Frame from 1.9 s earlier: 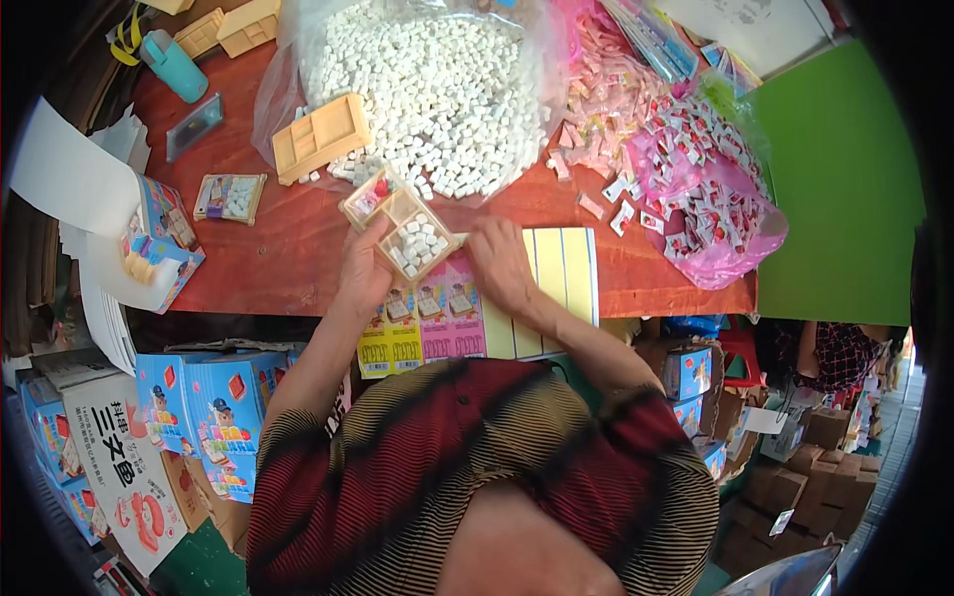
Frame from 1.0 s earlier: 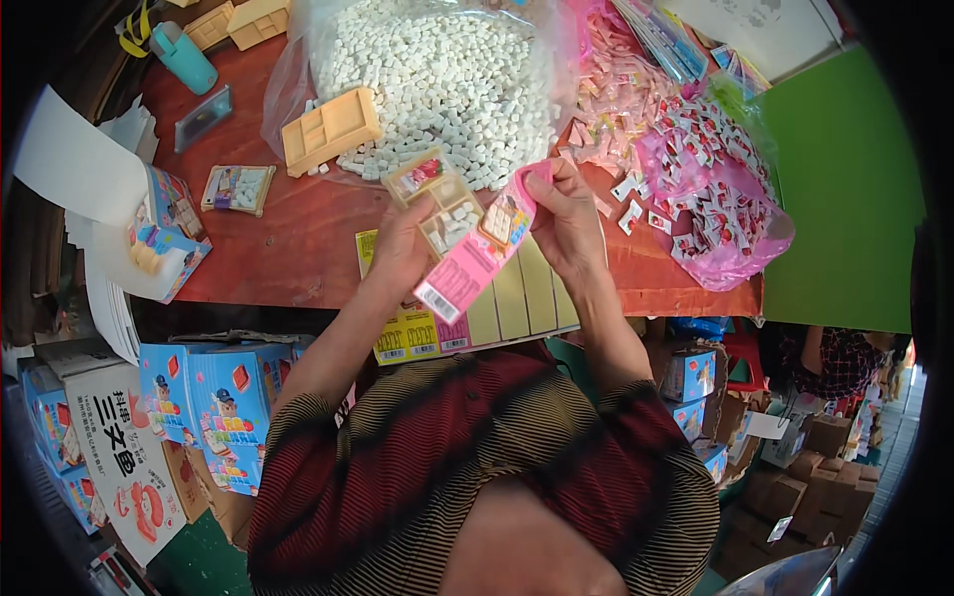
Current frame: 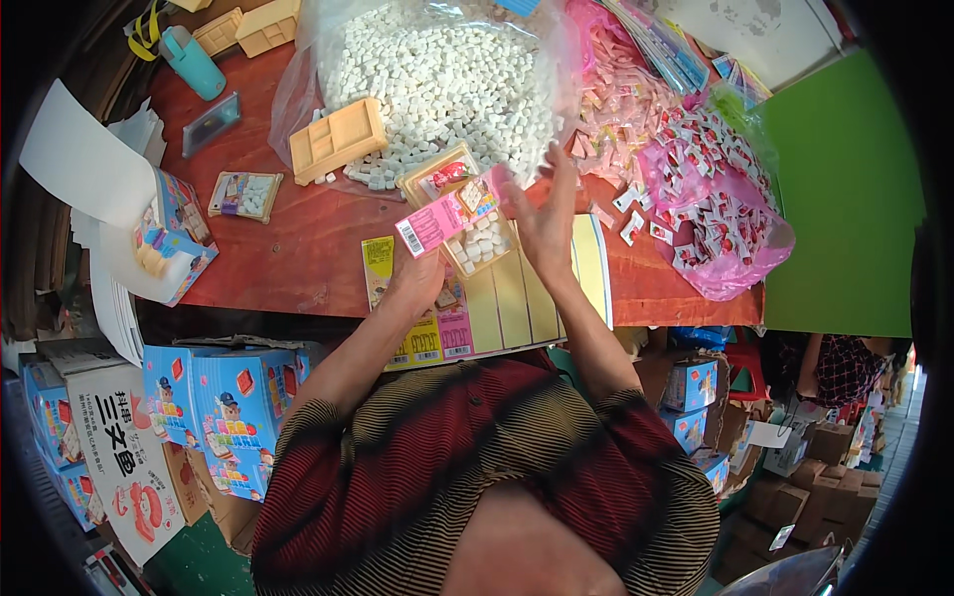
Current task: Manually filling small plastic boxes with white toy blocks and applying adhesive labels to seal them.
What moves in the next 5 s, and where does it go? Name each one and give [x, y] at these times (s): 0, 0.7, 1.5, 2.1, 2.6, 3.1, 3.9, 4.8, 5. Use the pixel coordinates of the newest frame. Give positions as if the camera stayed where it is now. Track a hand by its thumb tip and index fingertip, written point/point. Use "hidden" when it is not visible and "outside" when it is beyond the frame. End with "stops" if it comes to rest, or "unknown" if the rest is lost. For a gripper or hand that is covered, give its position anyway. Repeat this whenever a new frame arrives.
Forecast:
beige compartment box: [459, 212] [481, 204] [477, 211] [382, 201] [251, 176] [243, 161] stops
beige compartment box: [337, 137] [337, 137] [337, 137] [337, 137] [337, 137] [337, 137] [339, 126] [388, 102] [395, 101]
pink adhesive label: [458, 209] [475, 200] [456, 228] [376, 198] [234, 182] [229, 161] stops
handful of white blocks: hidden hidden hidden hidden hidden hidden hidden [457, 84] [436, 100]
left hand: [445, 213]/[451, 199] [455, 196]/[460, 181] [464, 233]/[460, 223] [369, 206]/[377, 200] [244, 189]/[236, 193] [303, 184]/[301, 177] [336, 151]/[350, 158] [390, 102]/[386, 104] [407, 102]/[405, 100]
right hand: [514, 186]/[542, 162] [499, 219]/[487, 202] [486, 241]/[477, 216] [422, 223]/[421, 180] [481, 226]/[472, 212] [406, 179]/[393, 165] [363, 143]/[363, 139] [447, 95]/[452, 85] [442, 82]/[442, 78]

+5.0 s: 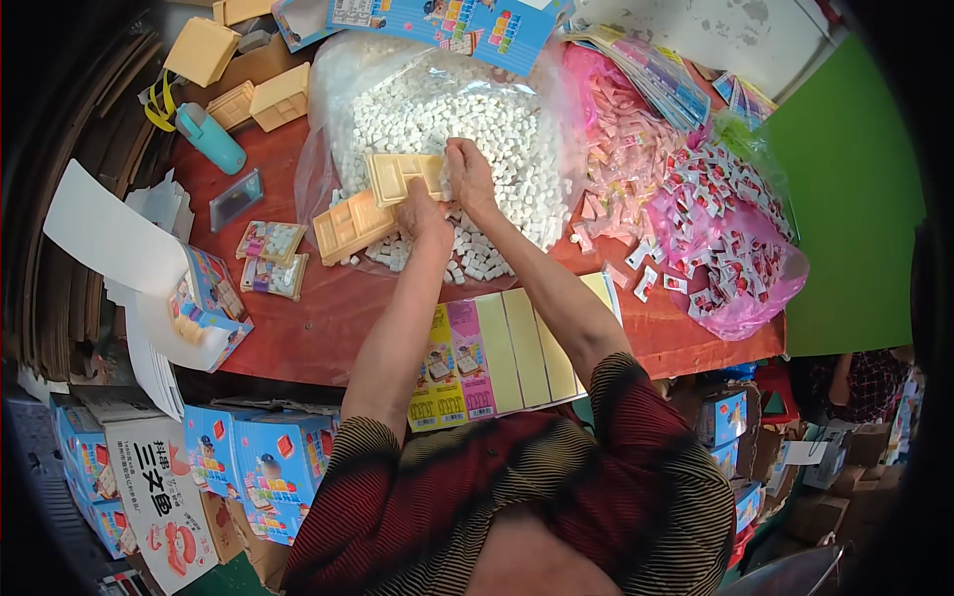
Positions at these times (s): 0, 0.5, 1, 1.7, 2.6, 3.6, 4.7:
beige compartment box: [408, 177] [429, 177] [431, 184] [430, 217] [445, 225] hidden [502, 262]
red and white sachet: hidden hidden hidden hidden hidden [664, 233] [493, 208]
handful of white blocks: [447, 173] [454, 173] [454, 183] [450, 219] [462, 231] hidden [514, 278]
left hand: [419, 178]/[418, 174] [428, 178]/[439, 172] [423, 182]/[435, 176] [416, 211]/[425, 203] [430, 220]/[438, 211] unknown
right hand: [451, 154]/[451, 149] [478, 143]/[473, 129] [529, 172]/[527, 166] [614, 189]/[611, 184] [637, 249]/[634, 240] [656, 235]/[665, 238] [500, 226]/[496, 209]

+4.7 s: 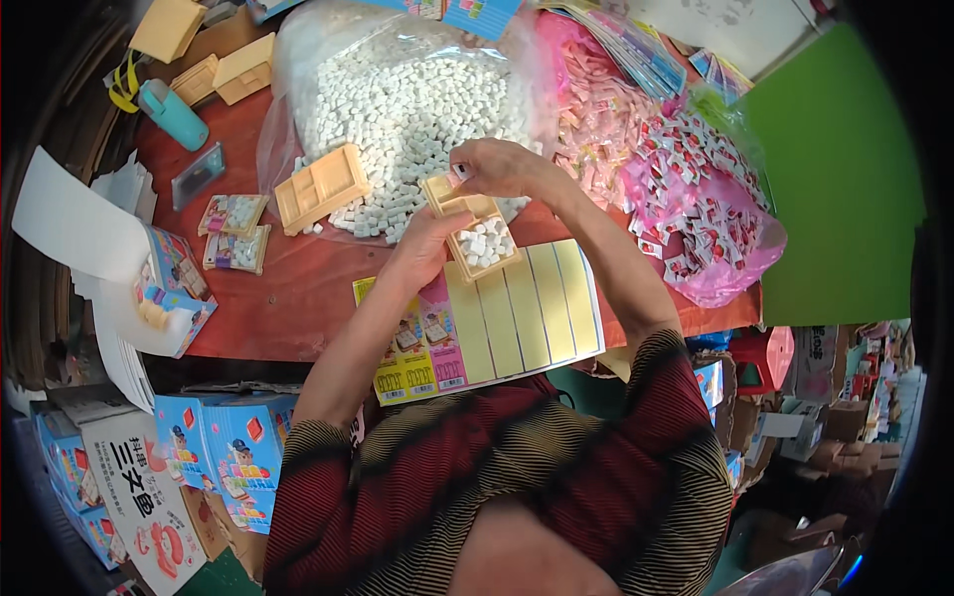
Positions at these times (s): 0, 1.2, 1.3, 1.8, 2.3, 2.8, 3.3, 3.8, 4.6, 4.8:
beige compartment box: [470, 225] [457, 227] [450, 220] [425, 224] [426, 216] [431, 206] [447, 224] [401, 275] [389, 286] [379, 282]
yellow label backing sheet: [481, 319] [481, 319] [481, 319] [481, 319] [481, 319] [481, 319] [481, 319] [476, 319] [478, 341] [475, 336]
red and white sachet: [461, 171] [435, 194] [434, 183] [407, 190] [405, 185] [405, 174] [426, 188] [383, 241] [360, 257] [348, 253]
clear plastic lid: hidden hidden hidden hidden [443, 97] [457, 134] [448, 224] [401, 275] [389, 286] [379, 282]
handful of white blocks: [483, 243] [468, 249] [463, 243] [440, 246] [442, 236] [450, 222] [465, 245] [417, 296] [405, 302] [396, 296]
left hand: [475, 215]/[480, 199] [459, 219]/[465, 202] [451, 215]/[460, 198] [423, 217]/[431, 203] [422, 211]/[430, 195] [394, 189]/[429, 181] [430, 210]/[449, 199] [396, 268]/[399, 250] [371, 281]/[382, 265] [363, 274]/[374, 258]
right hand: [468, 189]/[463, 173] [460, 202]/[445, 186] [464, 153]/[452, 141] [454, 70]/[451, 65] [492, 124]/[472, 105] [516, 138]/[514, 151] [488, 213]/[488, 226] [498, 258]/[499, 249] [461, 297]/[454, 270] [464, 297]/[460, 273]

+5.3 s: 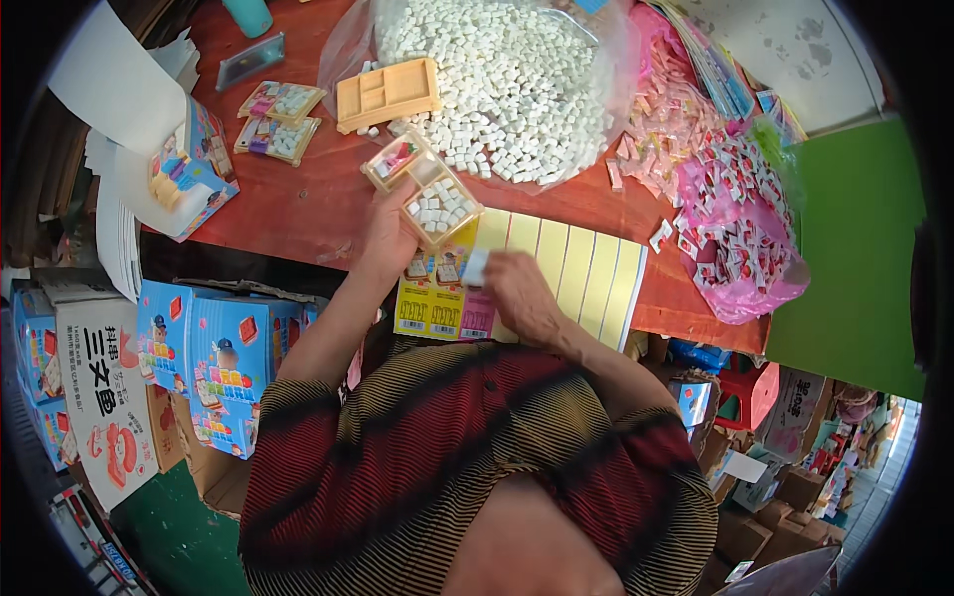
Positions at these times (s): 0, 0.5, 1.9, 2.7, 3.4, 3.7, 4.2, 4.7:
beige compartment box: [422, 189] [430, 192] [501, 210] [488, 210] [495, 224] [523, 207] [540, 256] [543, 249]
pink adhesive label: [479, 283] [597, 260] [508, 208] [495, 216] [498, 204] [515, 202] [537, 241] [402, 168]
red and white sachet: [395, 158] [417, 156] [493, 167] [503, 166] [538, 196] [566, 187] hidden hidden
clear plastic lid: [422, 189] [431, 192] [504, 211] [491, 211] [497, 224] [527, 208] hidden hidden
handful of white blocks: [438, 207] [444, 214] [512, 246] [484, 256] [477, 243] [494, 244] hidden hidden
left hand: [415, 181]/[419, 163] [432, 187]/[429, 171] [471, 201]/[483, 193] [485, 191]/[498, 175] [450, 146]/[439, 144] [499, 215]/[484, 189] [492, 247]/[512, 228] [500, 267]/[508, 249]
right hand: [497, 287]/[494, 276] [687, 228]/[698, 224] [557, 187]/[569, 180] [529, 218]/[521, 203] [533, 227]/[509, 219] [544, 226]/[526, 212] [544, 265]/[546, 230] [529, 277]/[529, 248]

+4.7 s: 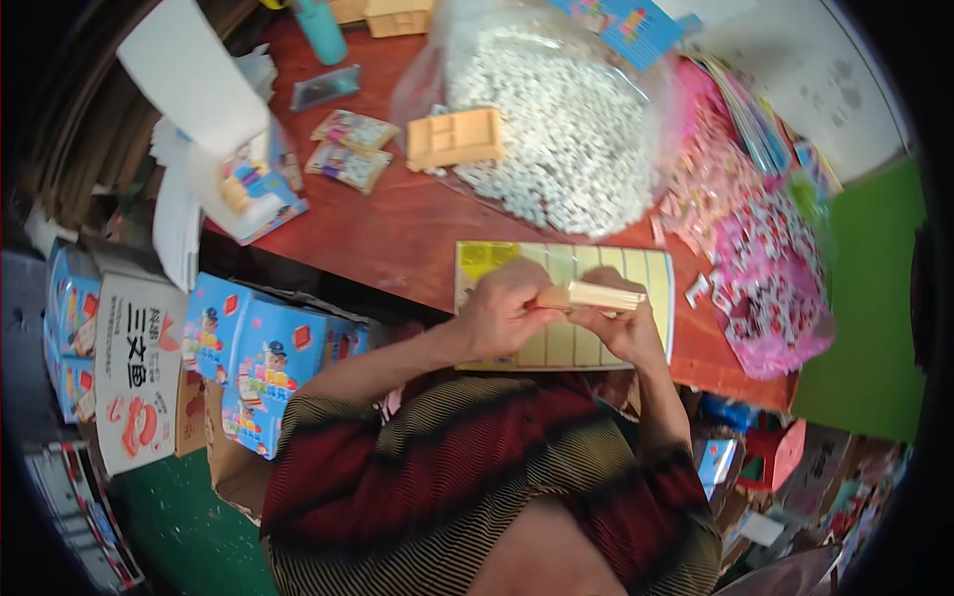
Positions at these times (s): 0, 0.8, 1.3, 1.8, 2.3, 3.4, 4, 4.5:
beige compartment box: [589, 297] [350, 141] [341, 158] [332, 186] stops
beige compartment box: [455, 137] [455, 137] [464, 136] [463, 143] [483, 161] [524, 147] [530, 155] [528, 163]
pink adhesive label: [470, 210] [341, 135] [331, 157] [321, 180] stops
red and white sachet: hidden [329, 114] [324, 139] [320, 163] hidden hidden hidden hidden
clear plastic lid: hidden [350, 141] [341, 163] [332, 186] stops
handful of white blocks: hidden [372, 161] [355, 181] [338, 203] stops
handful of white blocks: hidden hidden hidden hidden hidden [547, 157] [549, 166] [546, 178]
left hand: [549, 309]/[558, 293] [351, 143]/[348, 143] [353, 144]/[317, 139] [473, 144]/[481, 141] [487, 158]/[483, 145] [529, 143]/[527, 137] [532, 149]/[541, 143] [527, 158]/[534, 152]
right hand: [575, 320]/[577, 294] [492, 174]/[490, 158] [483, 156]/[483, 154] [498, 177]/[502, 173] [517, 161]/[528, 120] [578, 119]/[570, 110] [614, 178]/[622, 170] [690, 277]/[695, 279]

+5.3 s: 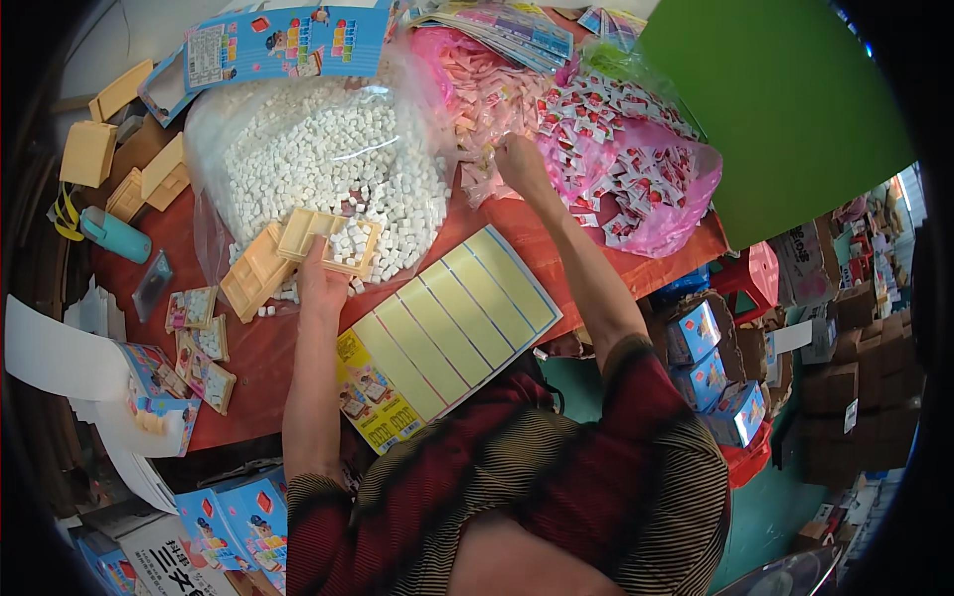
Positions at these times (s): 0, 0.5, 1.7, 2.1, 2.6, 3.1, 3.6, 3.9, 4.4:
beige compartment box: [328, 241] [340, 239] [390, 250] [382, 252] [376, 254] [346, 268] [357, 251] stops
red and white sachet: hidden hidden hidden hidden [348, 226] [325, 237] [330, 226] stops
clear plastic lid: hidden hidden hidden hidden hidden [357, 187] [359, 200] [355, 243] [357, 253]
handful of white blocks: [350, 243] [357, 249] [402, 270] [394, 274] [389, 276] [360, 286] [370, 267] [376, 263] [373, 271]
left hand: [321, 236]/[327, 226] [331, 234]/[326, 220] [389, 245]/[389, 222] [378, 246]/[376, 223] [372, 249]/[370, 229] [340, 264]/[340, 241] [316, 242]/[341, 226] [322, 236]/[351, 218] [347, 246]/[352, 228]
right hand: [497, 160]/[500, 165] [504, 136]/[511, 141] [374, 214]/[367, 202] [370, 212]/[353, 197] [365, 227]/[346, 218] [375, 187]/[376, 184] [382, 142]/[384, 156] [368, 214]/[372, 222] [373, 232]/[372, 234]

